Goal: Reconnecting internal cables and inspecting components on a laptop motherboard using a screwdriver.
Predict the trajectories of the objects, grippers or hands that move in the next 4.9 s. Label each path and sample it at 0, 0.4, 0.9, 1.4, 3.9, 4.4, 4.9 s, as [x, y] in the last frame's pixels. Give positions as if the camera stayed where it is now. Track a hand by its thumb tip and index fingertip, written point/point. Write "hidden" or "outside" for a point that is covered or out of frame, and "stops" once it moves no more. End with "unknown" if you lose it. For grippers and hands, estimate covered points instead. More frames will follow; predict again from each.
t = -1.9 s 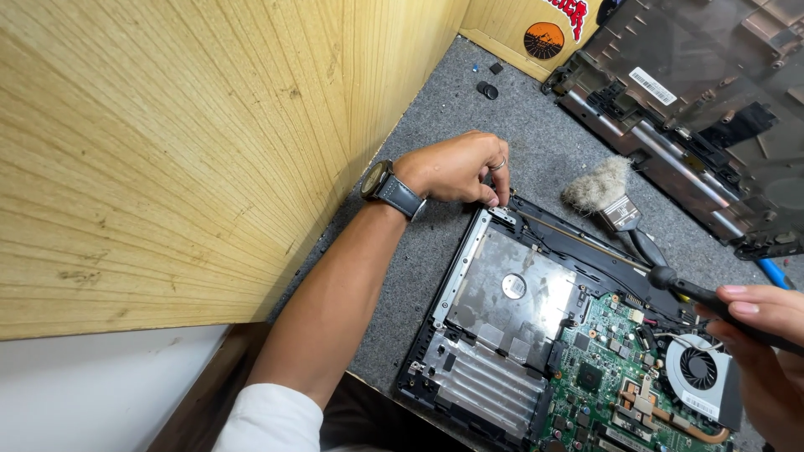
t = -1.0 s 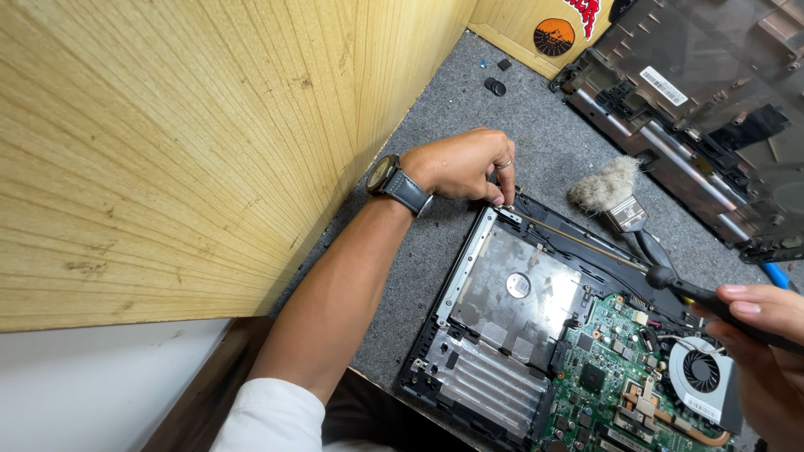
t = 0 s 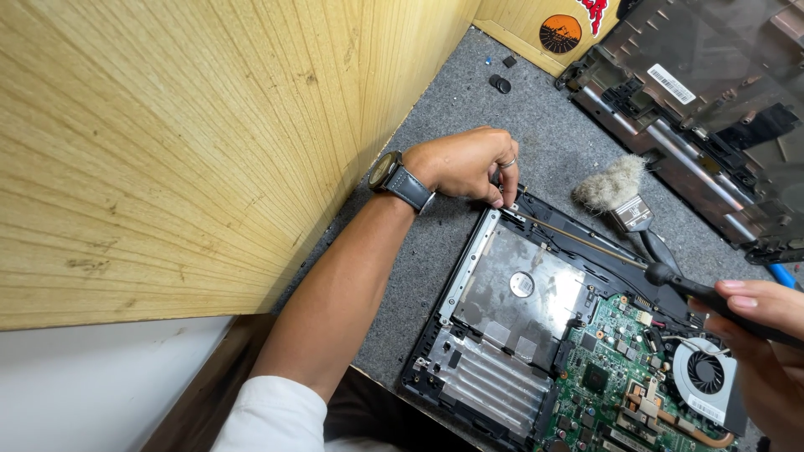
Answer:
long black-handled screwdriver: [660, 274] [666, 273] [661, 270] [663, 164] hidden hidden [740, 441]
left hand: [500, 207]/[511, 208] [499, 206]/[510, 208] [502, 208]/[512, 207] [501, 211]/[511, 204] [448, 290]/[470, 247] [361, 271]/[361, 300] [438, 268]/[440, 257]
right hand: [729, 325]/[742, 304] [736, 325]/[751, 301] [731, 321]/[744, 294] [707, 133]/[727, 160] unknown

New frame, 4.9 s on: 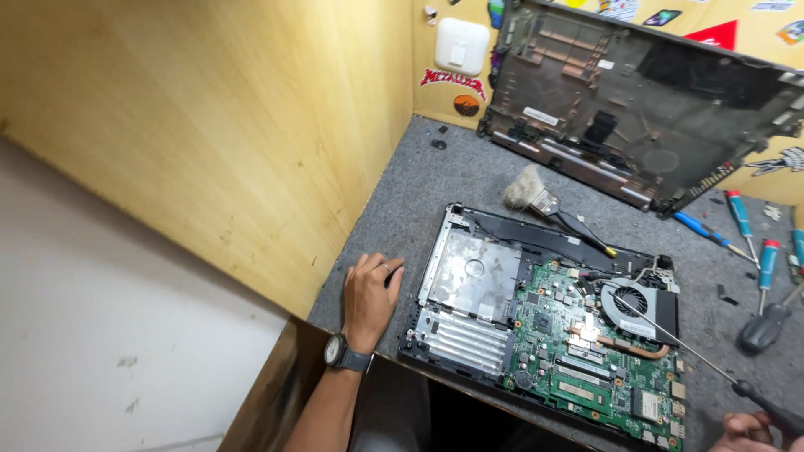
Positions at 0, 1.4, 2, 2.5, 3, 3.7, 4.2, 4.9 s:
long black-handled screwdriver: [741, 388] [771, 418] [774, 433] [767, 431] [766, 436] [772, 444] [769, 445] [764, 446]
left hand: [401, 269]/[403, 263] [412, 308]/[409, 307] [671, 430]/[666, 424] [566, 403]/[561, 396] [553, 394]/[547, 392] [533, 390]/[537, 383] [544, 400]/[548, 396] [603, 426]/[608, 418]

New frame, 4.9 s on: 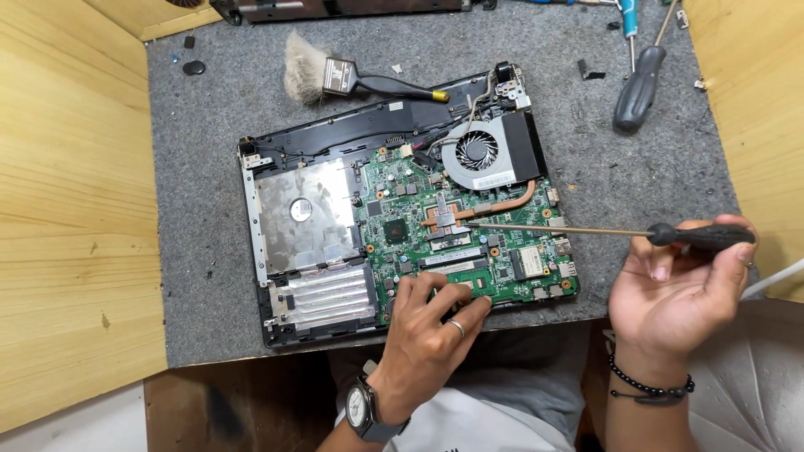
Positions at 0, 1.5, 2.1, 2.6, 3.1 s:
long black-handled screwdriver: [660, 234] [668, 239] [736, 350] [768, 360] [799, 427]
left hand: [487, 309]/[486, 300] [462, 329]/[482, 303] [465, 329]/[482, 302] [457, 329]/[482, 304] [550, 330]/[547, 298]
right hand: [743, 243]/[722, 229] [756, 250]/[736, 232] outside outside outside

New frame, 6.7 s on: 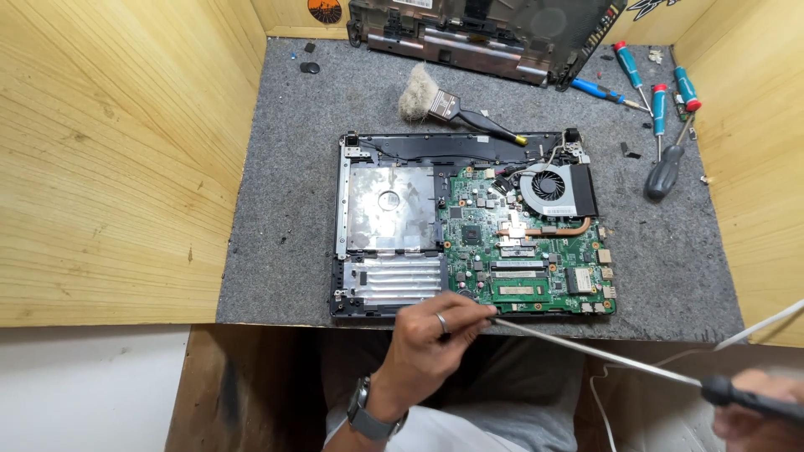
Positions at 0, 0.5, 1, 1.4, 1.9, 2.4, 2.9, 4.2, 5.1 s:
long black-handled screwdriver: [715, 389] [564, 217] [529, 203] [521, 200] [521, 197] [508, 199] [489, 206] [469, 202] [472, 195]
left hand: [489, 324]/[495, 308] [466, 248]/[469, 236] [462, 242]/[463, 236] [457, 243]/[456, 244] [451, 241]/[457, 241] [448, 241]/[458, 241] [480, 242]/[481, 227] [463, 218]/[488, 209] [470, 219]/[482, 224]
right hand: [800, 390]/[762, 401] [643, 197]/[647, 180] [570, 178]/[580, 160] [554, 174]/[563, 152] [553, 169]/[561, 148] [535, 172]/[544, 149] [485, 178]/[538, 173] [486, 191]/[494, 160] [482, 178]/[536, 178]

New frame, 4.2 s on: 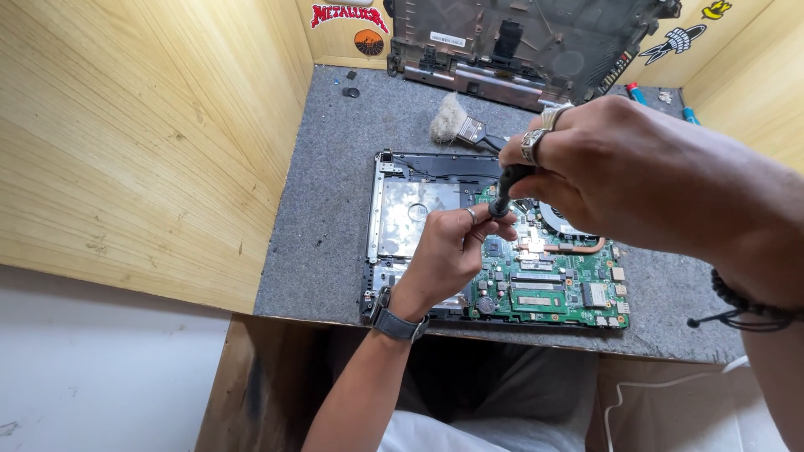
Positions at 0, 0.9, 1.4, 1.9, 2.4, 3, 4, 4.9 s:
long black-handled screwdriver: [499, 207] [501, 203] [568, 210] [743, 298] [736, 296] [737, 295] [723, 293] [738, 298]
left hand: [490, 224]/[513, 217] [497, 225]/[507, 231] [546, 243]/[566, 246] [658, 319]/[726, 322] [654, 314]/[714, 321] [659, 311]/[713, 321] [669, 311]/[727, 315] [623, 328]/[617, 322]
right hand: [518, 195]/[525, 169] [512, 186]/[560, 187] [588, 198]/[613, 178] [778, 293]/[798, 273] [775, 293]/[791, 269] [781, 291]/[799, 276] [741, 280]/outside [773, 288]/outside

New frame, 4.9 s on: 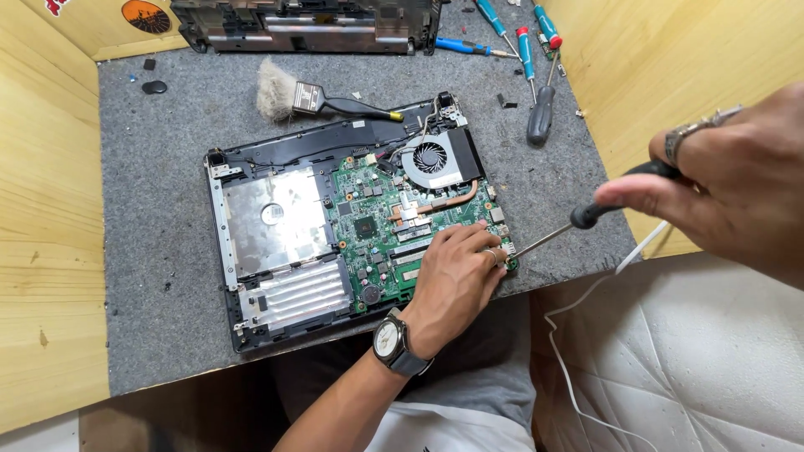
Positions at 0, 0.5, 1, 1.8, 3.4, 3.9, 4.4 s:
long black-handled screwdriver: [583, 217] [614, 219] [611, 216] [627, 224] [650, 219] hidden hidden
left hand: [505, 268]/[499, 264] [504, 267]/[499, 263] [505, 267]/[497, 261] [504, 266]/[498, 263] [491, 259]/[487, 263] [514, 261]/[508, 232] [438, 217]/[441, 217]
right hand: [608, 199]/[682, 182] [628, 208]/[668, 172] [651, 219]/[672, 196] [634, 211]/[687, 203] [632, 222]/[704, 222] unknown

